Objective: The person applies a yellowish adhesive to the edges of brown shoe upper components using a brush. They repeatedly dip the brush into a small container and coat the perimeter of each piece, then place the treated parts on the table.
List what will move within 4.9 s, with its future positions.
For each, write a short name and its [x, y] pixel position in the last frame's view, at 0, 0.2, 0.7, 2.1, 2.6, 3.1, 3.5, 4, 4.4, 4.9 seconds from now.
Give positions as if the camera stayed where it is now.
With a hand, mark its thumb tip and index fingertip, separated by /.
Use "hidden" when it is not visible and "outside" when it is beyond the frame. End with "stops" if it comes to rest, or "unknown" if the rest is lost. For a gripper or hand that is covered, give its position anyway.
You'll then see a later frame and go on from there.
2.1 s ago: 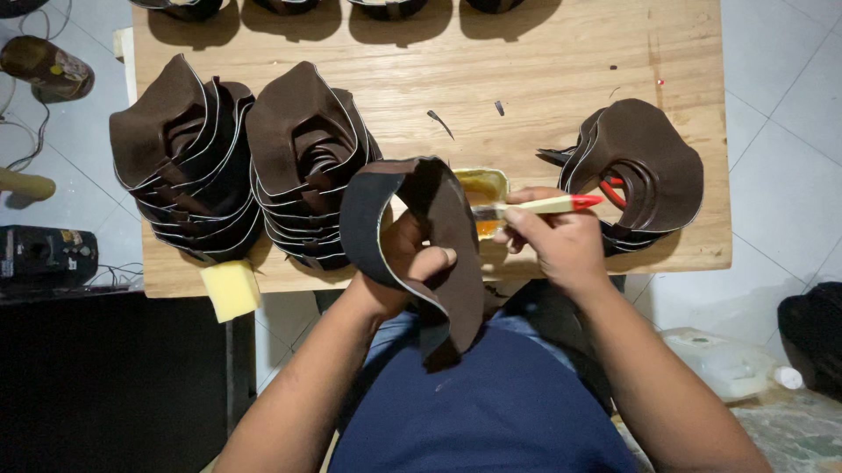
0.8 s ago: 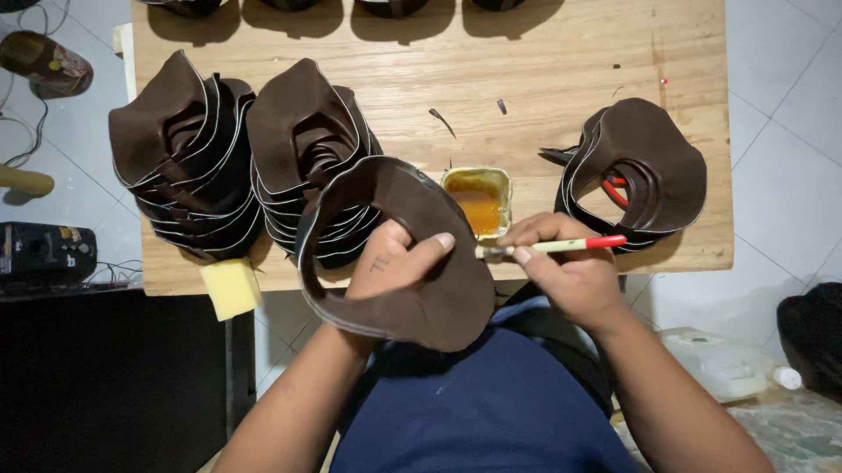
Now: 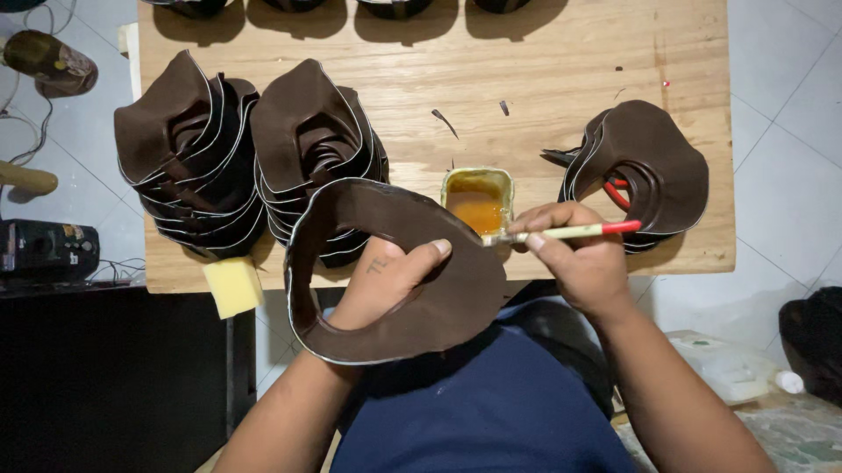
glue brush with red-tipped cream handle: [560, 233] [531, 201] [525, 209] [550, 217] [564, 221] [570, 211] [553, 221] [553, 235] [559, 216] [549, 221]
brown and black shoe upper: [397, 272] [407, 303] [369, 290] [398, 291] [391, 289] [411, 301] [406, 297] [410, 293] [425, 288] [427, 287]
left hand: [447, 247]/[459, 248] [426, 234]/[420, 199] [401, 243]/[417, 248] [450, 267]/[463, 277] [442, 256]/[459, 254] [434, 238]/[460, 257] [438, 250]/[459, 246] [438, 243]/[470, 256] [454, 256]/[475, 270] [453, 253]/[479, 256]
right hand: [530, 237]/[535, 230] [520, 212]/[517, 195] [509, 219]/[514, 201] [523, 228]/[528, 216] [534, 230]/[539, 219] [544, 216]/[541, 204] [533, 224]/[530, 212] [524, 242]/[529, 231] [538, 218]/[537, 201] [524, 226]/[522, 215]

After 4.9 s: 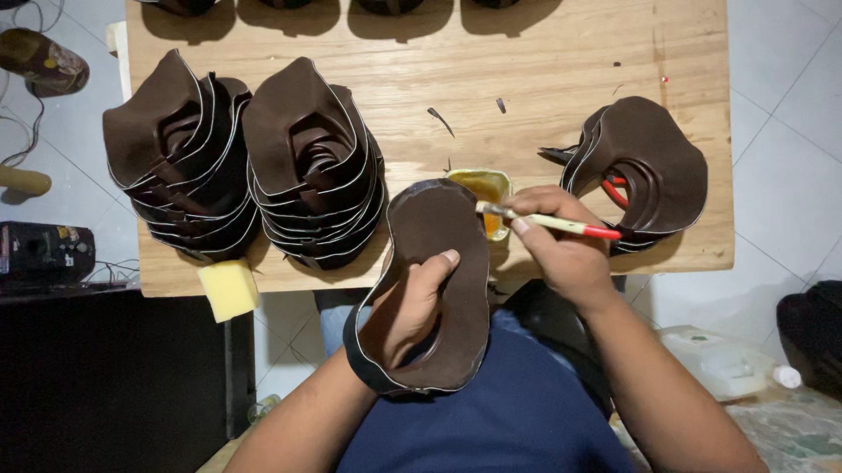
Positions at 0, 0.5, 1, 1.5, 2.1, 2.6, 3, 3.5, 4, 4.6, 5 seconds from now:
glue brush with red-tipped cream handle: [547, 221] [564, 219] [547, 240] [499, 207] [555, 220] [550, 223] [545, 227] [543, 233] [540, 239] [539, 247] [544, 210]
brown and black shoe upper: [425, 289] [424, 286] [413, 269] [399, 271] [422, 263] [430, 271] [427, 273] [410, 259] [415, 250] [414, 241] [422, 256]
left hand: [450, 254]/[476, 257] [467, 287]/[464, 299] [448, 271]/[450, 281] [420, 265]/[422, 226] [452, 253]/[454, 244] [457, 263]/[465, 245] [454, 261]/[464, 252] [455, 257]/[456, 258] [455, 254]/[453, 248] [455, 246]/[455, 244] [467, 275]/[474, 271]
right hand: [522, 227]/[520, 215] [537, 223]/[539, 207] [519, 245]/[518, 236] [487, 215]/[488, 204] [528, 227]/[526, 214] [518, 221]/[518, 213] [517, 235]/[516, 234] [519, 239]/[514, 226] [514, 240]/[511, 226] [509, 248]/[509, 236] [516, 211]/[514, 194]

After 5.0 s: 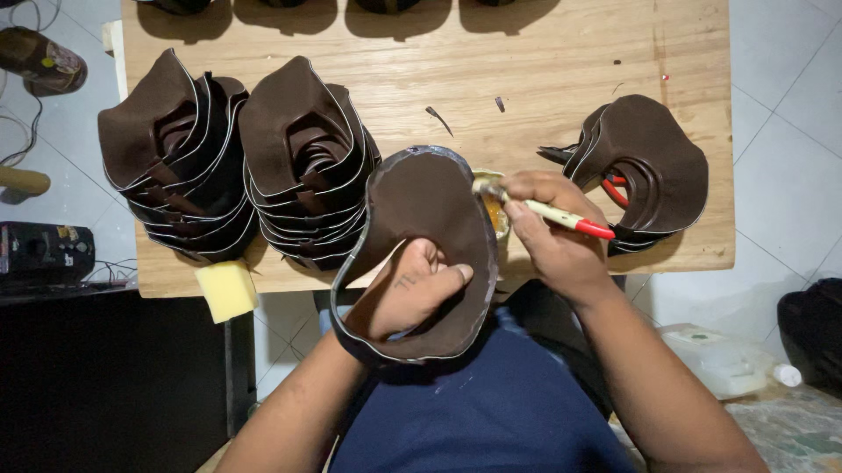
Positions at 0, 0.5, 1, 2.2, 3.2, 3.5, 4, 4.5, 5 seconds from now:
glue brush with red-tipped cream handle: [543, 210] [529, 233] [528, 255] [512, 276] [507, 159] stops
brown and black shoe upper: [421, 256] [415, 232] [416, 232] [407, 226] [383, 233] [397, 227] [555, 17] outside outside
left hand: [466, 276]/[474, 272] [440, 228]/[446, 222] [441, 230]/[432, 236] [432, 218]/[428, 224] [433, 222]/[444, 214] [445, 226]/[451, 220] [423, 236]/[428, 224] [412, 260]/[414, 249] [423, 267]/[424, 259]
right hand: [515, 211]/[513, 194] [503, 238]/[505, 221] [498, 250]/[499, 237] [488, 280]/[486, 268] [499, 138]/[517, 123] [477, 334]/[462, 270] [539, 176]/[544, 150] outside outside

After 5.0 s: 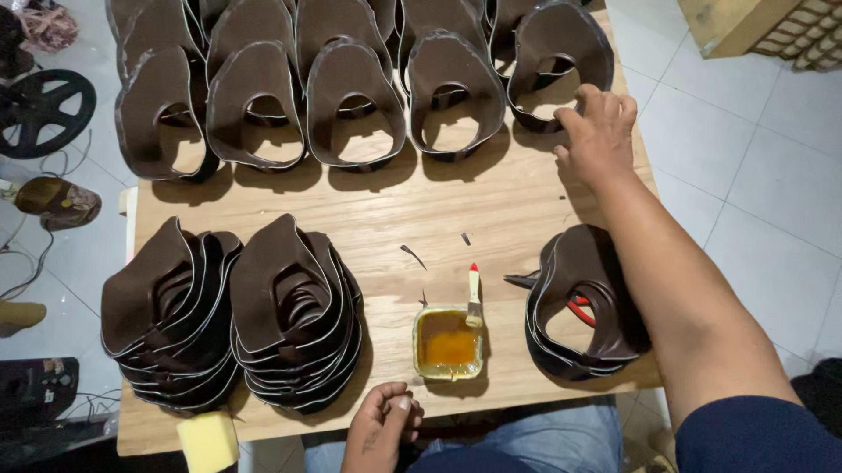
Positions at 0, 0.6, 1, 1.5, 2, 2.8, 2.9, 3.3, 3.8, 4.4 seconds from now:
glue brush with red-tipped cream handle: [474, 294] [474, 294] [474, 294] [474, 294] [474, 294] [476, 272] [489, 274] [467, 319] [500, 349] [509, 342]
brown and black shoe upper: [558, 66] [549, 131] stops
brown and black shoe upper: [587, 292] [587, 292] [591, 302] [598, 289] [497, 351] [361, 408] [361, 410] [389, 409] [360, 404] [383, 403]
left hand: [408, 394]/[410, 383] [413, 412]/[415, 397] [404, 410]/[408, 392] [407, 410]/[411, 392] [419, 419]/[431, 389] [418, 389]/[408, 409] [417, 389]/[412, 405] [415, 383]/[409, 384] [390, 374]/[391, 378] [425, 380]/[435, 364]
right hand: [546, 147]/[545, 104] [568, 325]/[563, 300] [579, 320]/[585, 293] [625, 307]/[639, 292] [548, 418]/[557, 409] [451, 274]/[460, 249] [463, 266]/[461, 259] [455, 328]/[455, 312] [489, 359]/[484, 339] [483, 352]/[489, 340]

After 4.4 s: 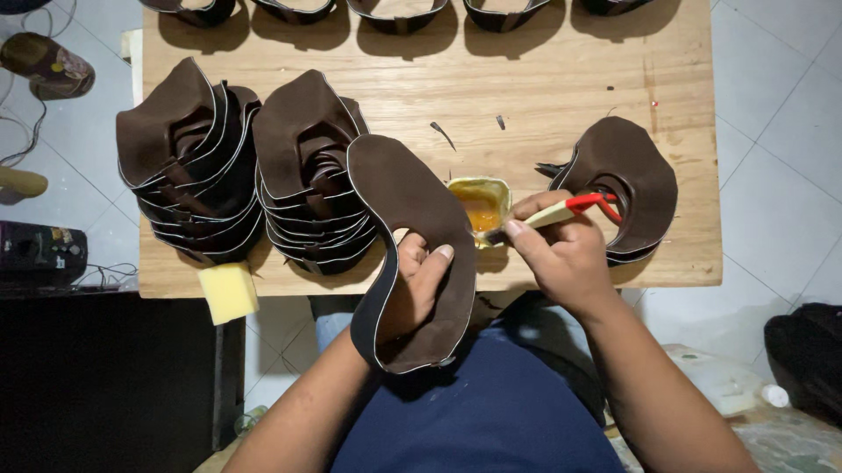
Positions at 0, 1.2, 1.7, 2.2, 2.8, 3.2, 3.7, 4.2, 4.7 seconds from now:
glue brush with red-tipped cream handle: [541, 218] [520, 257] [526, 262] [513, 258] [532, 259] [518, 270] [523, 226] [524, 214] [527, 236]
brown and black shoe upper: [414, 252] [417, 242] [414, 252] [414, 253] [391, 263] [400, 262] [396, 306] [378, 280] [418, 251]
left hand: [448, 252]/[458, 240] [442, 242]/[436, 238] [432, 233]/[435, 227] [438, 240]/[437, 242] [439, 239]/[449, 232] [432, 236]/[446, 236] [433, 281]/[439, 261] [424, 263]/[433, 254] [439, 250]/[441, 226]
right hand: [512, 227]/[519, 216] [499, 270]/[501, 260] [496, 265]/[499, 253] [489, 263]/[493, 249] [504, 267]/[507, 249] [494, 277]/[495, 261] [511, 239]/[506, 221] [508, 222]/[511, 203] [499, 247]/[503, 235]

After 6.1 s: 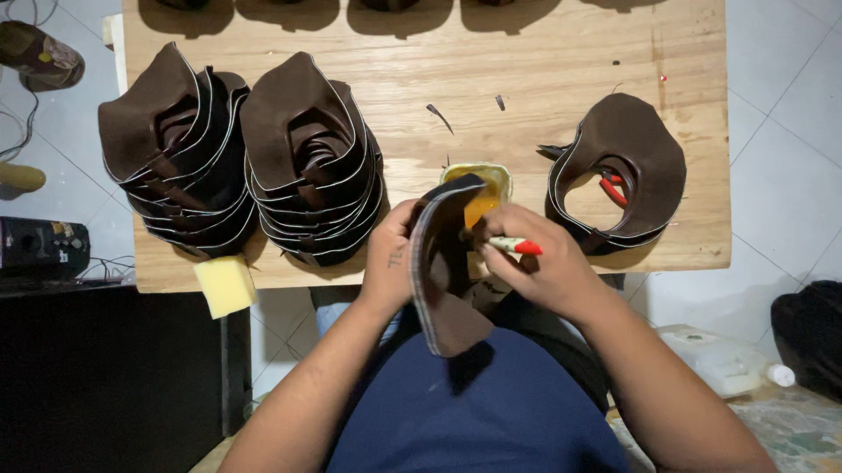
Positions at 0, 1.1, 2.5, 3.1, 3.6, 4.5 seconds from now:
glue brush with red-tipped cream handle: [505, 244] [529, 212] [570, 219] [538, 228] [541, 240] [526, 241]
brown and black shoe upper: [445, 260] [376, 263] [500, 254] [456, 244] [449, 245] [452, 233]
left hand: [439, 225]/[441, 209] [438, 232]/[441, 194] [436, 219]/[446, 187] [436, 204]/[445, 189] [430, 202]/[436, 188] [430, 192]/[435, 186]
right hand: [488, 254]/[490, 238] [509, 221]/[512, 211] [520, 218]/[512, 201] [510, 240]/[508, 230] [510, 246]/[511, 231] [502, 248]/[501, 234]

